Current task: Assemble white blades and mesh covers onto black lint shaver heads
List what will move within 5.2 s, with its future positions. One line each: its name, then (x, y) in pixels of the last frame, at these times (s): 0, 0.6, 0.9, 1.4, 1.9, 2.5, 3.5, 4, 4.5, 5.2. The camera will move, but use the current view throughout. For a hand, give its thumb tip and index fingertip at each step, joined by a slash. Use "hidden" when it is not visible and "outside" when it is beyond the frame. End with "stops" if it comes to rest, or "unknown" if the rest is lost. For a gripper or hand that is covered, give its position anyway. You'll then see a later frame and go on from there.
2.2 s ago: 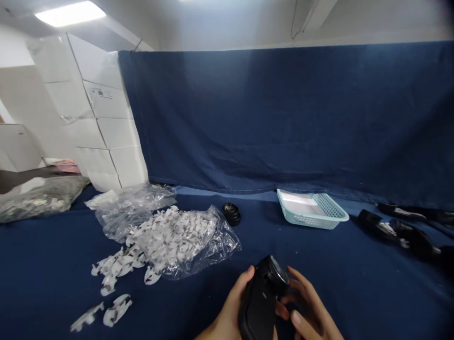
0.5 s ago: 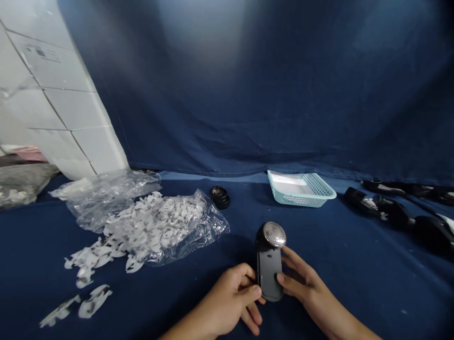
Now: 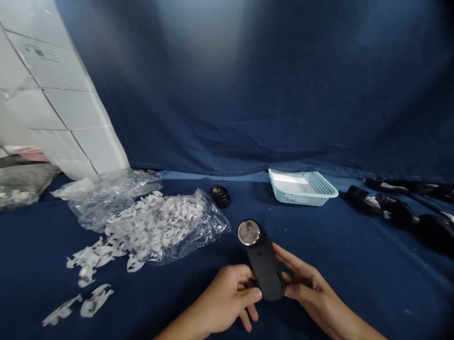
black lint shaver with mesh head: (262, 262) (258, 259) (261, 257) (270, 265) (269, 265) (268, 265) (268, 239) (268, 239) (268, 241) (284, 276)
left hand: (265, 294)/(266, 293) (263, 291)/(264, 270) (258, 287)/(260, 269) (259, 278)/(259, 271) (259, 294)/(256, 266) (257, 273)/(254, 260) (248, 248)/(244, 237) (235, 231)/(233, 221) (271, 224)/(269, 210) (274, 276)/(274, 239)
right hand: (284, 282)/(272, 244) (279, 284)/(270, 259) (277, 281)/(270, 264) (277, 285)/(274, 282) (273, 282)/(269, 276) (272, 282)/(270, 270) (287, 245)/(289, 240) (289, 232)/(291, 225) unknown

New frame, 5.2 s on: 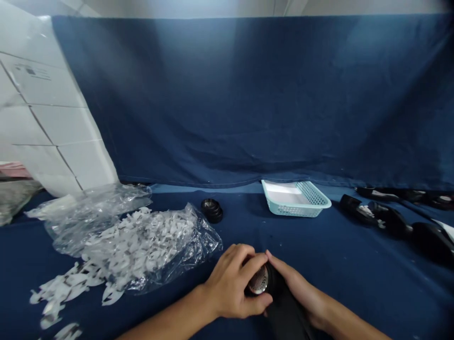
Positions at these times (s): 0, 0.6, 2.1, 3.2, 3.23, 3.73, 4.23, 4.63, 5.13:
black lint shaver with mesh head: (280, 304) (285, 315) (289, 319) (291, 311) (291, 312) (293, 316) (302, 315) (294, 309) (290, 311)
left hand: (270, 304)/(268, 259) (272, 310)/(264, 269) (276, 313)/(265, 280) outside/(272, 272) outside/(273, 273) outside/(283, 292) outside/(281, 312) (286, 336)/(276, 281) outside/(278, 293)
right hand: (266, 251)/(253, 281) (262, 258)/(255, 273) (261, 260)/(255, 283) (265, 260)/(259, 286) (264, 261)/(259, 287) (264, 262)/(253, 285) (269, 256)/(259, 288) (267, 256)/(255, 283) (267, 257)/(260, 300)

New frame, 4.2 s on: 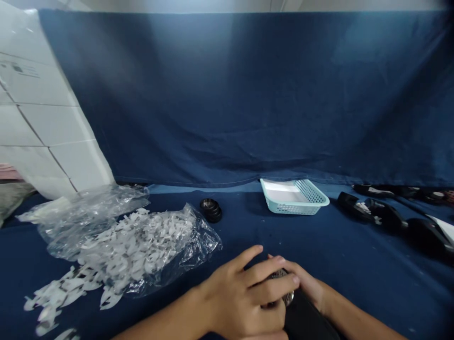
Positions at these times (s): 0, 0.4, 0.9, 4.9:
black lint shaver with mesh head: (302, 314) (294, 308) (290, 309) (231, 295)
left hand: outside/(281, 311) (287, 335)/(276, 280) outside/(278, 293) unknown
right hand: (268, 255)/(259, 287) (266, 254)/(255, 282) (266, 256)/(260, 299) (245, 321)/(231, 269)

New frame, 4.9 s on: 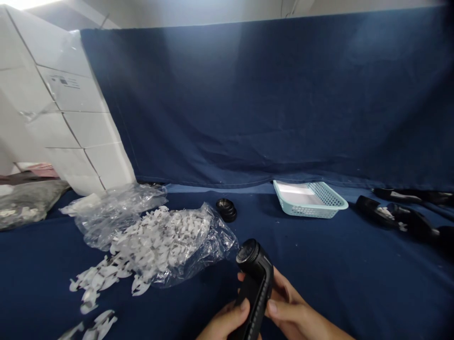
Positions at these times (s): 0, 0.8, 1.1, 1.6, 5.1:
black lint shaver with mesh head: (255, 288) (254, 284) (254, 279) (253, 280) (226, 272)
right hand: (270, 312)/(252, 264) (269, 286)/(256, 258) (271, 268)/(255, 259) (264, 290)/(257, 253) (244, 238)/(235, 245)

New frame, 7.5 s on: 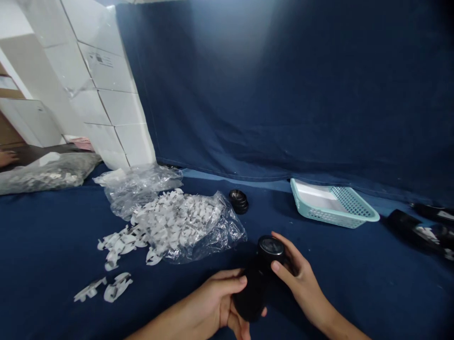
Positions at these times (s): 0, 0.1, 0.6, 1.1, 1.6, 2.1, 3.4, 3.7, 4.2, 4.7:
black lint shaver with mesh head: (259, 277) (259, 279) (259, 281) (259, 282) (258, 281) (264, 287) (245, 258) (245, 259) (249, 261) (248, 263)
left hand: (248, 275)/(260, 289) (248, 279)/(262, 288) (245, 286)/(259, 288) (246, 289)/(260, 288) (248, 273)/(254, 284) (246, 278)/(252, 296) (242, 265)/(241, 256) (248, 279)/(235, 256) (241, 273)/(238, 277) (245, 279)/(240, 278)
right hand: (273, 261)/(273, 236) (272, 270)/(271, 235) (275, 302)/(271, 236) (278, 298)/(270, 235) (282, 291)/(268, 237) (294, 275)/(262, 254) (279, 260)/(280, 237) (275, 263)/(272, 248) (269, 272)/(265, 259) (262, 277)/(263, 265)

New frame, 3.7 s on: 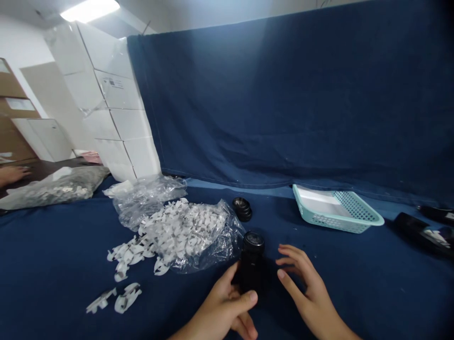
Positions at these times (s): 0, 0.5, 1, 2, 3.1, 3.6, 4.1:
black lint shaver with mesh head: (251, 266) (255, 268) (254, 270) (271, 288) (255, 275) (258, 278) (260, 284)
left hand: (255, 286)/(241, 263) (248, 280)/(245, 285) (251, 286)/(247, 286) (255, 311)/(256, 304) (254, 292)/(248, 295) (260, 304)/(259, 294) (254, 314)/(254, 289)
right hand: (281, 269)/(277, 254) (276, 279)/(271, 266) (269, 284)/(269, 273) (262, 308)/(270, 310) (265, 283)/(272, 306) (264, 297)/(263, 300) (261, 314)/(260, 299)

